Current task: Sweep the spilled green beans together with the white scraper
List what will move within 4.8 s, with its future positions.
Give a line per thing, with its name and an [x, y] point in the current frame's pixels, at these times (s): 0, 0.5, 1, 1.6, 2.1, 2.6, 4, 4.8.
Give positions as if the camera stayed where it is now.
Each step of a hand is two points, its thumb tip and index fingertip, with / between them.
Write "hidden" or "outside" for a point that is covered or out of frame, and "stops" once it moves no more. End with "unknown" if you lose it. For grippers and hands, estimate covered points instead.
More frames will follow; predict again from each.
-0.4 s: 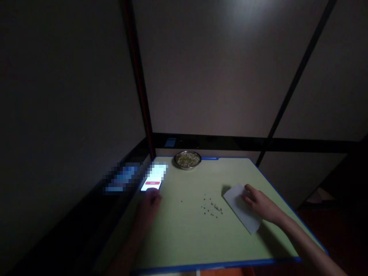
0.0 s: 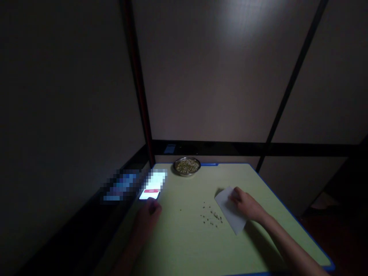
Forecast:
white plastic scraper: [231, 209] [217, 192] [206, 194] [204, 197] [209, 206] [207, 205] [204, 205] [185, 209]
spilled green beans: [213, 216] [213, 216] [213, 216] [202, 221] [197, 217] [199, 218] [201, 220] [190, 227]
right hand: [231, 198]/[232, 198] [220, 183]/[221, 184] [210, 185]/[212, 187] [207, 186]/[209, 186] [210, 194]/[212, 195] [208, 194]/[210, 194] [205, 193]/[208, 193] [184, 201]/[186, 195]

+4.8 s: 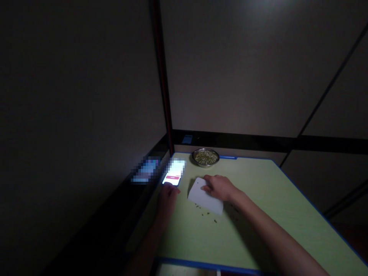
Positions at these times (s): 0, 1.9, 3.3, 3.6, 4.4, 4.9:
white plastic scraper: [205, 196] [216, 221] [201, 214] [194, 224] [220, 231] [216, 230]
spilled green beans: [212, 214] [220, 236] [217, 238] [217, 238] [223, 245] [224, 252]
right hand: [204, 189]/[205, 184] [217, 212]/[212, 211] [204, 208]/[205, 206] [193, 220]/[193, 215] [221, 223]/[221, 222] [219, 224]/[219, 221]

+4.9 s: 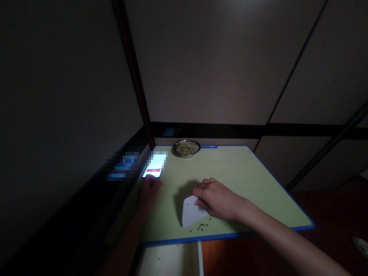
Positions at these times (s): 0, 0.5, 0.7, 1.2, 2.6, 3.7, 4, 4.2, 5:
white plastic scraper: [194, 210] [195, 219] [204, 220] [218, 216] [221, 220] [221, 218] [222, 219] [222, 219] [250, 195]
spilled green beans: [202, 226] [200, 227] [205, 228] [210, 231] [216, 190] stops
right hand: [197, 204]/[198, 202] [198, 213]/[199, 212] [206, 214]/[208, 213] [223, 211]/[224, 212] [229, 214]/[229, 218] [219, 209]/[216, 205] [220, 208]/[216, 205] [220, 208]/[217, 205] [251, 181]/[251, 181]

